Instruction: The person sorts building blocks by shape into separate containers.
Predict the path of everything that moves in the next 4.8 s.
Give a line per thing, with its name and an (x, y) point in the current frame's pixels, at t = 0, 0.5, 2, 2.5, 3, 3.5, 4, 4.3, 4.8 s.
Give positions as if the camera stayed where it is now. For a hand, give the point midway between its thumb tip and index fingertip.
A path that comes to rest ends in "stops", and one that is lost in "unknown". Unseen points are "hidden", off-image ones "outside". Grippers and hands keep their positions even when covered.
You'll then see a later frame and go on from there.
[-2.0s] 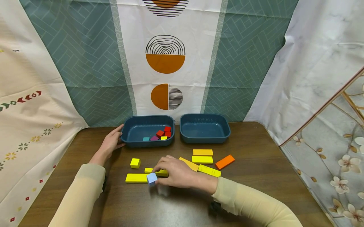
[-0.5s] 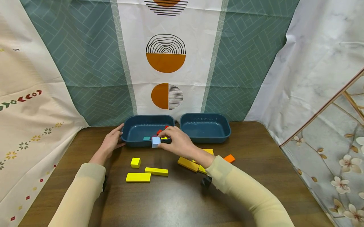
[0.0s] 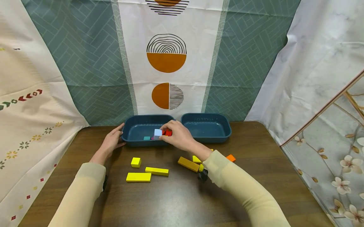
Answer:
right hand: (158, 135) (161, 129) (159, 127) (155, 129) (151, 132) (147, 136) (143, 140) (140, 146) (135, 155)

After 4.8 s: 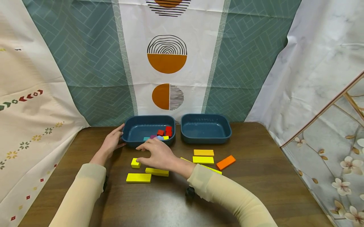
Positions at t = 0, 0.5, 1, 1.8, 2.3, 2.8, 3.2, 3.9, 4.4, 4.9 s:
yellow cube: (136, 163) (136, 163) (136, 163) (136, 163) (136, 163) (136, 163) (136, 162) (138, 156) (144, 146) (152, 134)
right hand: (135, 156) (134, 160) (136, 163) (138, 164) (137, 164) (136, 164) (137, 162) (140, 156) (146, 146) (153, 134)

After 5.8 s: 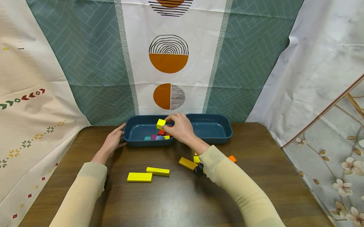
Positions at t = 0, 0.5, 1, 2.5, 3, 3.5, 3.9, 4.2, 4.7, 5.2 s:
right hand: (162, 125) (163, 122) (163, 120) (165, 123) (173, 121) (187, 115) (202, 110) (214, 107) (230, 105) (236, 109)

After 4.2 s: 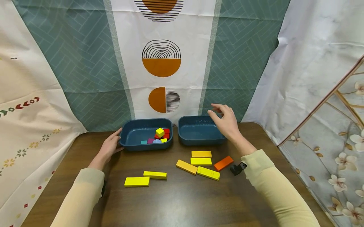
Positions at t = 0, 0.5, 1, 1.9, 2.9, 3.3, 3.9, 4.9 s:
left hand: (118, 132) (118, 132) (118, 132) (118, 132) (117, 132) (110, 129) (101, 119) (132, 140)
right hand: (208, 108) (224, 106) (230, 110) (229, 120) (225, 126) stops

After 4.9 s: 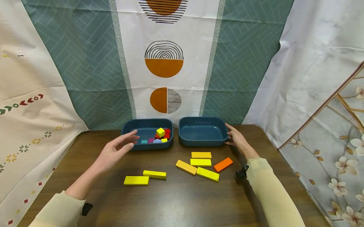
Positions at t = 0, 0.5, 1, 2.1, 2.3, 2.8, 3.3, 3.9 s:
long yellow block: (155, 175) (155, 175) (155, 175) (155, 175) (155, 175) (155, 174) (159, 170) (174, 149)
left hand: (133, 138) (141, 158) (142, 172) (143, 174) (143, 174) (145, 173) (149, 170) (163, 151)

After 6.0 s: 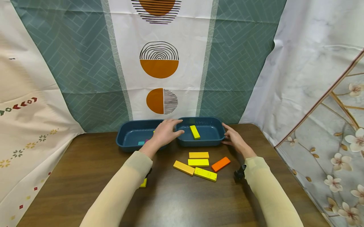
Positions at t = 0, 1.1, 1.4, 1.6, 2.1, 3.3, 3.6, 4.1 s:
left hand: (181, 127) (176, 129) (171, 132) (168, 133) (160, 138) (137, 162) (133, 167) (130, 176)

